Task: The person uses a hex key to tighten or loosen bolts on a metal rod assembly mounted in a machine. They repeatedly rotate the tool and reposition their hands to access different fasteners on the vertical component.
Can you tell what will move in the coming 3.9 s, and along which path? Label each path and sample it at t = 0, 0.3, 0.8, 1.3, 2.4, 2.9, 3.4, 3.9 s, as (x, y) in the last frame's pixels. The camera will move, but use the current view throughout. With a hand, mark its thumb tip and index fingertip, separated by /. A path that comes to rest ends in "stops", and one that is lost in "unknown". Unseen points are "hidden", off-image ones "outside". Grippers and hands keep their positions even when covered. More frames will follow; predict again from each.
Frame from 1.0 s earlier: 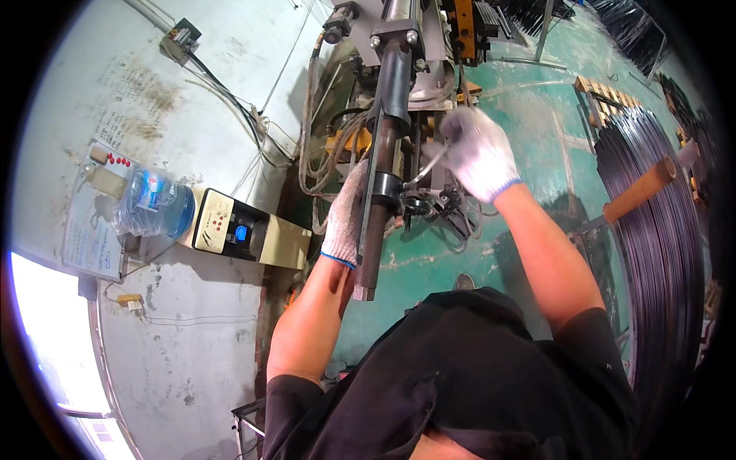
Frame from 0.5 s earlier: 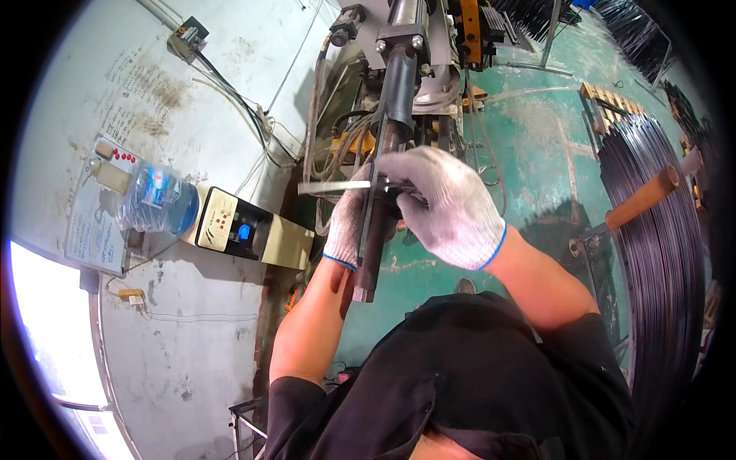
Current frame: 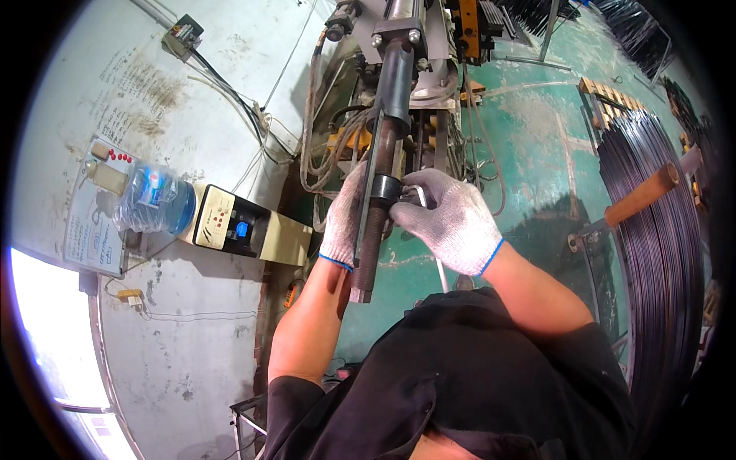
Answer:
silver hex key: (439, 263) (420, 185) (433, 172) (444, 159) (421, 185) (450, 164) (448, 193) (471, 211)
left hand: (375, 171)/(381, 162) (366, 170)/(381, 167) (392, 182)/(392, 171) (366, 166)/(386, 170) (372, 169)/(386, 167) (366, 166)/(384, 164) (335, 171)/(387, 177) (426, 255)/(431, 258)
right hand: (400, 209)/(414, 191) (408, 198)/(419, 194) (413, 198)/(417, 186) (424, 163)/(444, 186) (406, 192)/(417, 193) (464, 162)/(465, 169) (455, 198)/(455, 206) (484, 208)/(470, 222)

